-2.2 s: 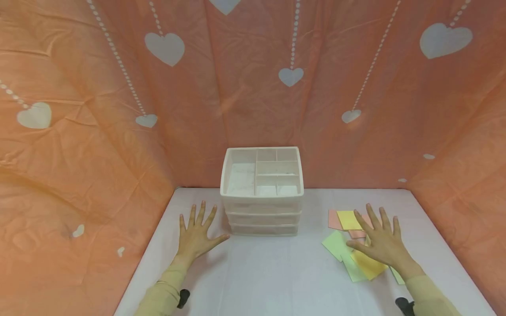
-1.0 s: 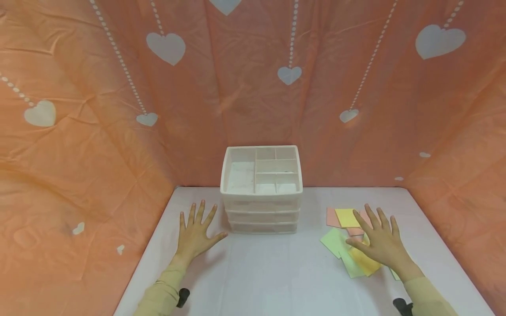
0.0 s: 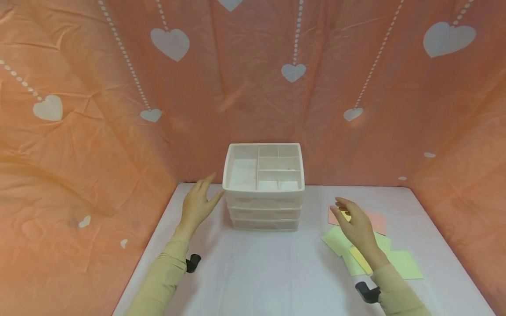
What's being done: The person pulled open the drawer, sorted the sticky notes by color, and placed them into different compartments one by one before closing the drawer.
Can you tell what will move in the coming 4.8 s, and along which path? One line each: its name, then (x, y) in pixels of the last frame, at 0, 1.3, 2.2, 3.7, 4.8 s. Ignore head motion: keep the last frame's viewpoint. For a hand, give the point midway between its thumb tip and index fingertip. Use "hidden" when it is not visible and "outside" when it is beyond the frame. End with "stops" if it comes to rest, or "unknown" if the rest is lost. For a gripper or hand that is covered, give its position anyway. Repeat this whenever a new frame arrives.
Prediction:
clear plastic drawer: (265, 204) (265, 204) (264, 206) (263, 216) (263, 220)
left hand: (217, 183) (229, 179) stops
right hand: (331, 204) (263, 206) (260, 208) (262, 232) (262, 240)

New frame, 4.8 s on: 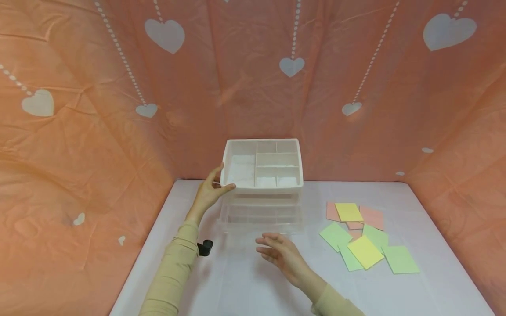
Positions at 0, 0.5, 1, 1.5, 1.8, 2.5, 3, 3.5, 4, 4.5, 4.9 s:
green sticky note pad: (335, 236) (335, 236) (335, 236) (335, 236) (335, 236) (333, 233) (331, 236) (332, 240) (334, 233) (336, 212) (326, 199)
right hand: (260, 237) (281, 232) (325, 223) (341, 226) (339, 232) (339, 236) (341, 233) (343, 237) (348, 230) (351, 213) (345, 199)

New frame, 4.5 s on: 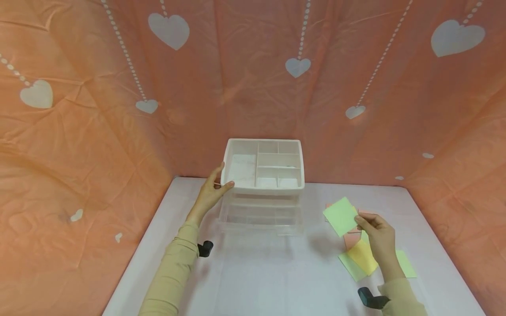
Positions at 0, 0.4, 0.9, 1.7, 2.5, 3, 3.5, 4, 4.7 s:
green sticky note pad: (342, 217) (333, 203) (304, 197) (264, 200) (244, 212) (241, 214) (239, 213) stops
right hand: (352, 217) (347, 203) (318, 190) (276, 191) (252, 201) (248, 202) (248, 207) (247, 218) (246, 210)

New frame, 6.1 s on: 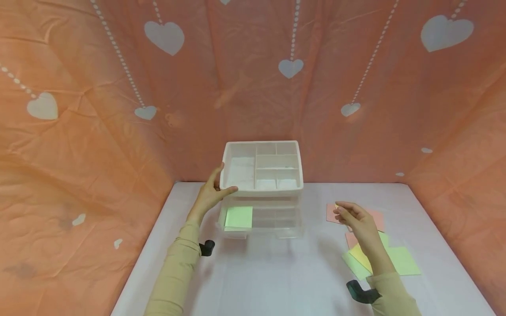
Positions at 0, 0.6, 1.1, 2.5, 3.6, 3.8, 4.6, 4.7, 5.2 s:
green sticky note pad: (403, 261) (403, 261) (403, 261) (404, 259) (388, 229) (382, 221) (336, 193) (328, 192) (295, 185)
right hand: (334, 207) (366, 229) (399, 248) (417, 270) (405, 235) (397, 226) (352, 195) (344, 191) (311, 183)

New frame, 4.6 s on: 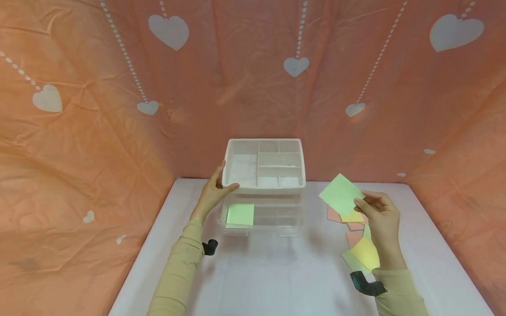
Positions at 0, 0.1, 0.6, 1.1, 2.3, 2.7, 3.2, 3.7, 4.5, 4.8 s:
green sticky note pad: (342, 195) (333, 193) (299, 185) (273, 193) (265, 213) stops
right hand: (355, 195) (347, 192) (314, 182) (285, 187) (273, 204) (274, 205) (274, 204) (276, 203) (301, 199) (318, 206)

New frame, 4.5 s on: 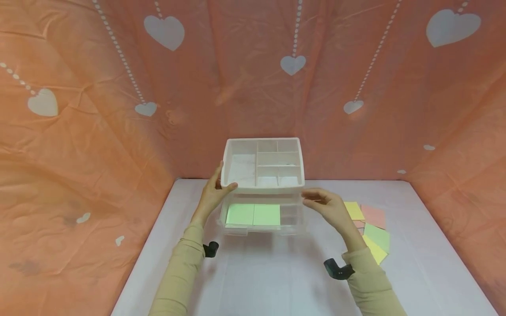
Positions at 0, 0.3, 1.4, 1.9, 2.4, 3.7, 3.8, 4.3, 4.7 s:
green sticky note pad: (378, 236) (378, 236) (378, 236) (377, 236) (377, 237) (382, 228) (380, 226) (366, 211) (347, 201)
right hand: (300, 197) (318, 204) (383, 233) (383, 237) (382, 241) (397, 230) (395, 227) (382, 213) (365, 201)

